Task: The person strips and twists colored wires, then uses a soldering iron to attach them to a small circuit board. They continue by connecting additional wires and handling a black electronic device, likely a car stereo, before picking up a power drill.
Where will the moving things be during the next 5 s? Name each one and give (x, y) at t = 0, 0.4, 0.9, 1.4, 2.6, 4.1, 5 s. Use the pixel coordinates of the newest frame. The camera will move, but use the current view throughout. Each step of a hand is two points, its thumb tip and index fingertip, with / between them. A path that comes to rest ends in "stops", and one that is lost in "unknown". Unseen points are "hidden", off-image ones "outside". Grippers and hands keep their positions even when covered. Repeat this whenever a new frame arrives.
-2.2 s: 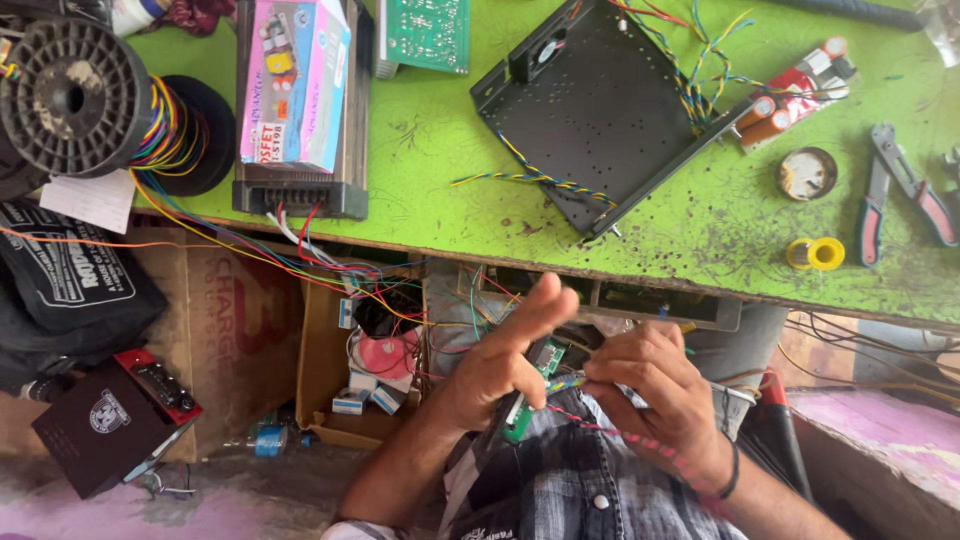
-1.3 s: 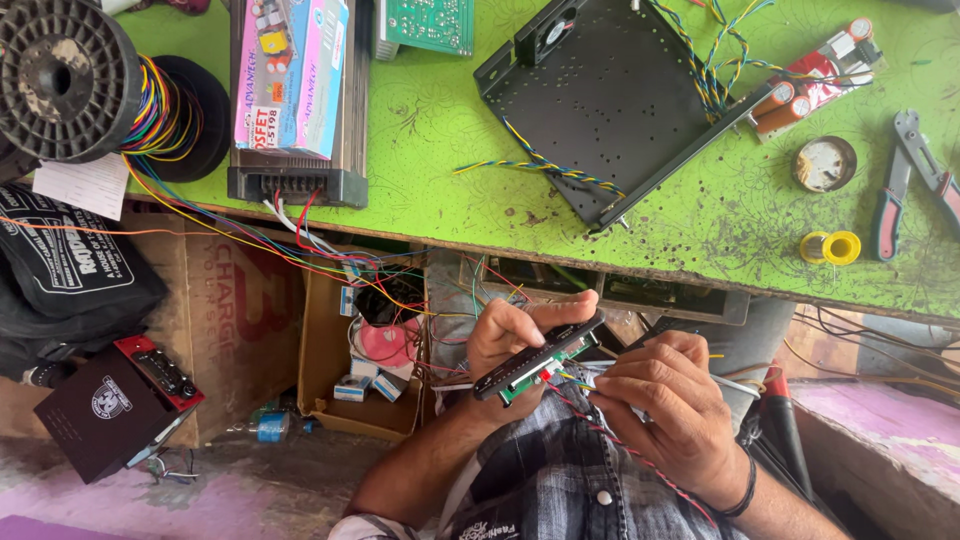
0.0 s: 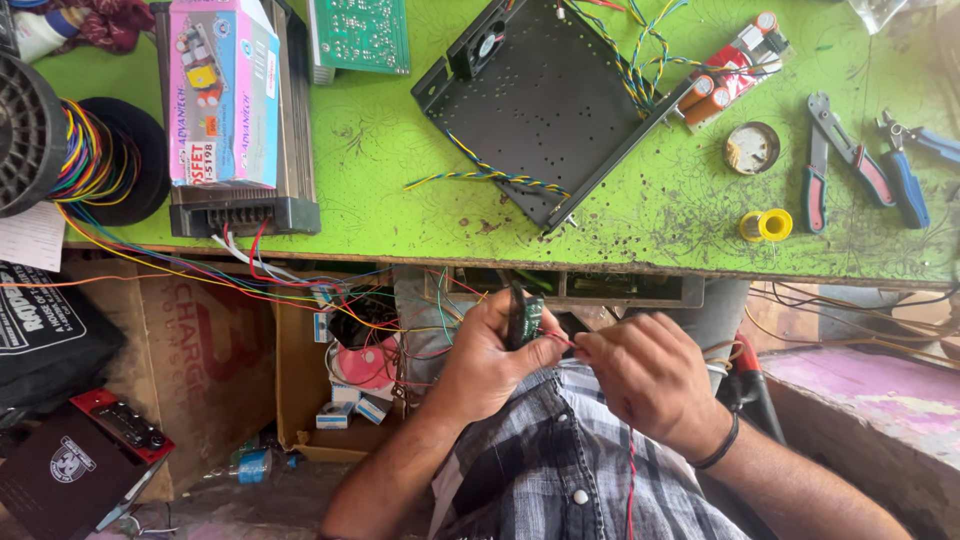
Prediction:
small black audio player module with green circuit board and wires: (523, 318) (535, 319) (523, 318) (504, 322) (495, 325) (476, 311) (491, 321)
left hand: (565, 345)/(553, 333) (578, 367)/(558, 327) (570, 356)/(546, 326) (560, 338)/(535, 316) (560, 338)/(536, 327) (537, 323)/(514, 312) (551, 338)/(529, 314)
right hand: (588, 358)/(590, 343) (597, 330)/(591, 357) (595, 348)/(598, 378) (579, 343)/(579, 357) (578, 334)/(580, 361) (558, 345)/(565, 322) (578, 325)/(568, 353)

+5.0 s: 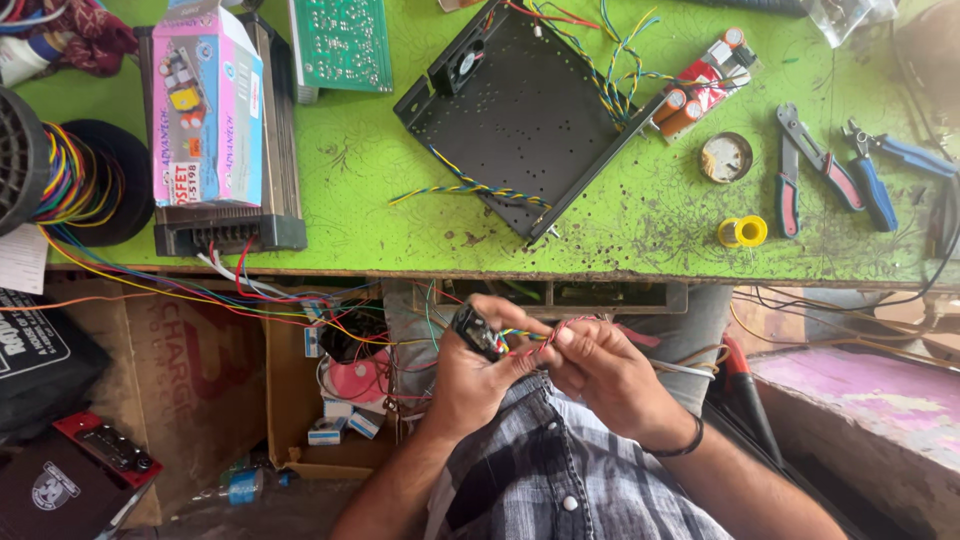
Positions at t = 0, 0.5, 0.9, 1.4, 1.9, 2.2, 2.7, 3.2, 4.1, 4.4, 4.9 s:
small black audio player module with green circuit board and wires: (478, 332) (475, 329) (475, 333) (484, 330) (475, 325) (478, 328) (486, 336) (500, 345) (468, 301) (503, 313) (473, 364)
left hand: (538, 347)/(516, 324) (540, 351)/(515, 319) (540, 346)/(515, 322) (541, 346)/(522, 325) (529, 339)/(508, 322) (536, 339)/(515, 325) (537, 348)/(519, 329) (541, 353)/(532, 330) (460, 311)/(488, 303) (481, 321)/(513, 308) (476, 385)/(464, 317)
right hand: (564, 334)/(556, 362) (569, 326)/(567, 363) (573, 343)/(586, 379) (559, 336)/(565, 354) (558, 335)/(566, 353) (552, 349)/(561, 340) (549, 365)/(550, 345) (566, 335)/(560, 372) (634, 326)/(623, 318) (544, 372)/(561, 316) (602, 333)/(603, 290)

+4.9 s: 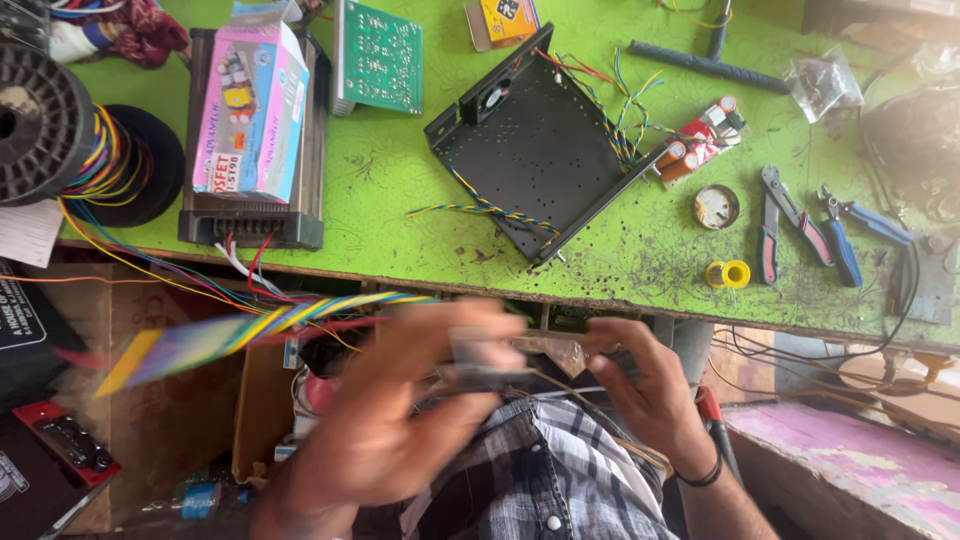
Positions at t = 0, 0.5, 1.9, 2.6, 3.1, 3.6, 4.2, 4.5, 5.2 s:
small black audio player module with green circuit board and wires: (487, 368) (682, 365) (726, 329) (730, 319) (697, 319) (667, 285) (649, 260) (623, 224) (588, 206)
left hand: (486, 389)/(485, 322) (627, 316)/(627, 302) (569, 282)/(558, 221) (601, 245)/(588, 178) (593, 218)/(574, 164) (560, 203)/(584, 156) (565, 211)/(602, 168) (553, 201)/(557, 195) (572, 251)/(559, 207)
right hand: (593, 360)/(597, 320) (676, 358)/(691, 341) (686, 294)/(693, 289) (715, 288)/(728, 283) (677, 296)/(685, 290) (629, 271)/(630, 265) (625, 242)/(633, 235) (632, 214)/(631, 196) (584, 255)/(599, 206)

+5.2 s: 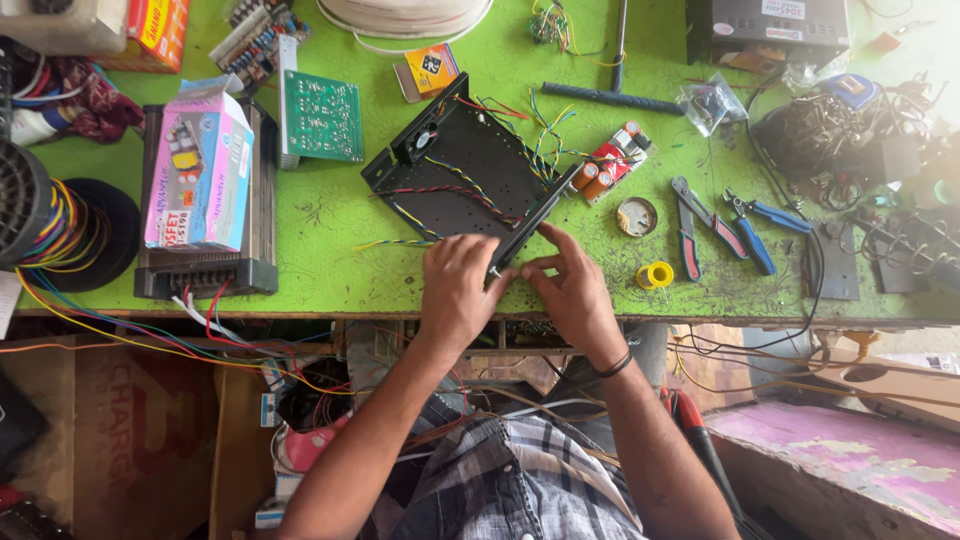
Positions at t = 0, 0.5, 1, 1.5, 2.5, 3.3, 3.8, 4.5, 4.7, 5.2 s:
small black audio player module with green circuit board and wires: (528, 229) (517, 241) (493, 253) (501, 252) (497, 261) (498, 262) (496, 264) (525, 311) (514, 285) (507, 234)
black metal stereo chassis with fan: (468, 177) (488, 212) (480, 219) (492, 217) (482, 224) (486, 226) (481, 225) (489, 250) (492, 222) (473, 173)
left hand: (517, 272)/(499, 233) (471, 265)/(468, 248) (453, 262)/(448, 242) (454, 288)/(434, 208) (455, 281)/(440, 246) (457, 283)/(445, 245) (453, 286)/(440, 248) (487, 346)/(489, 330) (480, 314)/(477, 293) (468, 263)/(456, 231)
right hand: (532, 275)/(540, 229) (586, 224)/(598, 165) (548, 245)/(566, 187) (557, 239)/(577, 187) (555, 254)/(573, 195) (556, 254)/(574, 198) (551, 256)/(569, 200) (566, 310)/(587, 275) (562, 290)/(581, 258) (539, 247)/(573, 195)

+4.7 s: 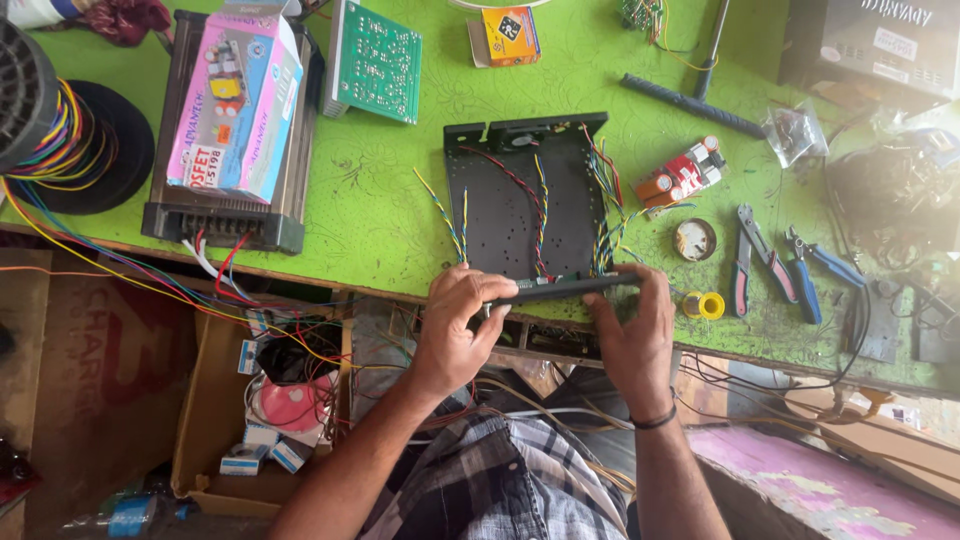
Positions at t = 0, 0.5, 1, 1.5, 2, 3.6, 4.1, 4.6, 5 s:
small black audio player module with green circuit board and wires: (552, 288) (554, 232) (545, 237) stops
black metal stereo chassis with fan: (531, 213) (520, 157) stops
left hand: (506, 310)/(511, 290) (502, 253)/(498, 219) (452, 221)/(429, 192) (438, 213)/(432, 212) (371, 292)/(369, 291) unknown
right hand: (593, 298)/(622, 269) (577, 249)/(625, 201) (616, 244)/(628, 229) (594, 254)/(599, 249) (579, 210)/(587, 204) (421, 342)/(444, 309) (442, 354)/(461, 324) (322, 290)/(339, 235) outside/(333, 489)

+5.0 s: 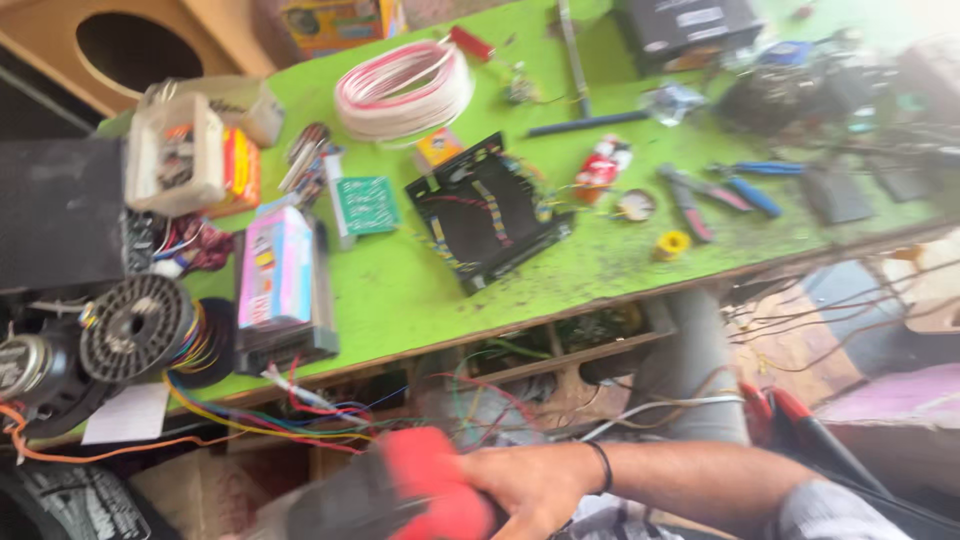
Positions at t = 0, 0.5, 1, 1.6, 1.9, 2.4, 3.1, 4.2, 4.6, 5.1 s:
red and black cordless drill: (398, 488) (713, 411) (720, 354) (745, 288) (712, 256) (694, 288) (688, 309) stops
left hand: (372, 472)/(404, 460) (623, 388)/(567, 316) (631, 344)/(611, 294) (660, 275)/(671, 249) (621, 255)/(618, 232) (682, 107)/(677, 83) (708, 116)/(739, 109) (741, 121)/(740, 81) (700, 114)/(729, 84) (726, 119)/(740, 115)
right hand: outside/(415, 503) (676, 432)/(677, 376) (688, 408)/(708, 342) (708, 334)/(736, 311) (738, 289)/(754, 243) (723, 320)/(734, 271) (722, 335)/(727, 288) stops

